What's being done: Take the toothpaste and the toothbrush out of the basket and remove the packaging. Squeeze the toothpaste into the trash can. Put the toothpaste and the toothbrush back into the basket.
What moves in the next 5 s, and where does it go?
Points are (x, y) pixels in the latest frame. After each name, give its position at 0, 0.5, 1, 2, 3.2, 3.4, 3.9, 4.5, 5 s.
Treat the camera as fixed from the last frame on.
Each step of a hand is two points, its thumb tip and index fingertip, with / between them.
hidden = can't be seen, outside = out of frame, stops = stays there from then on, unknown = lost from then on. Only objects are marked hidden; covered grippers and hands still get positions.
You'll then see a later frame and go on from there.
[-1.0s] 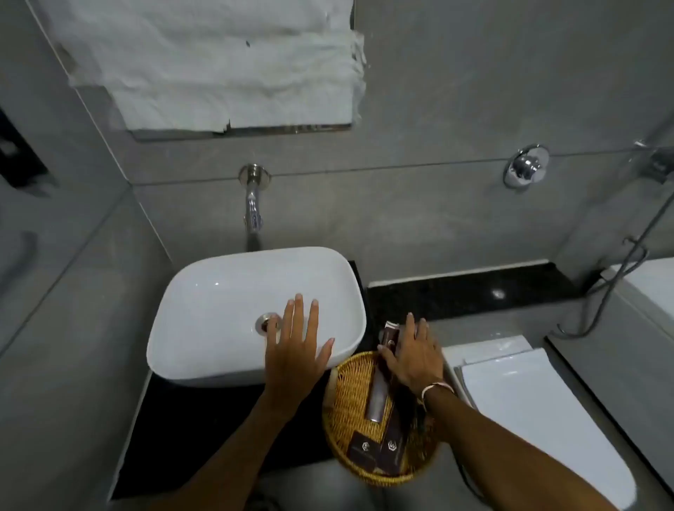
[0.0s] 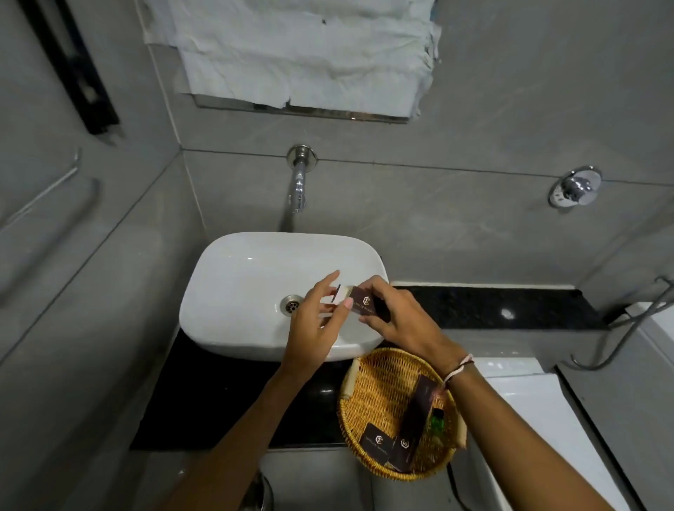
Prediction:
long dark brown dental kit box: (363, 301) (345, 274) (324, 264) (156, 431) outside outside hidden hidden hidden
small toothpaste tube with red cap: hidden hidden (285, 331) outside outside outside (198, 392) (380, 381) (387, 382)
white toothbrush: hidden hidden hidden outside outside outside (273, 417) (422, 350) (422, 365)
left hand: (346, 300)/(336, 274) (287, 313)/(296, 302) (267, 321)/(294, 323) outside outside outside (201, 415)/(189, 386) (394, 385)/(383, 369) (394, 371)/(393, 384)
right hand: (358, 318)/(358, 293) (327, 295)/(300, 287) (317, 294)/(283, 294) (150, 429)/(155, 366) outside outside (272, 451)/(277, 460) (417, 368)/(412, 382) (418, 372)/(413, 385)

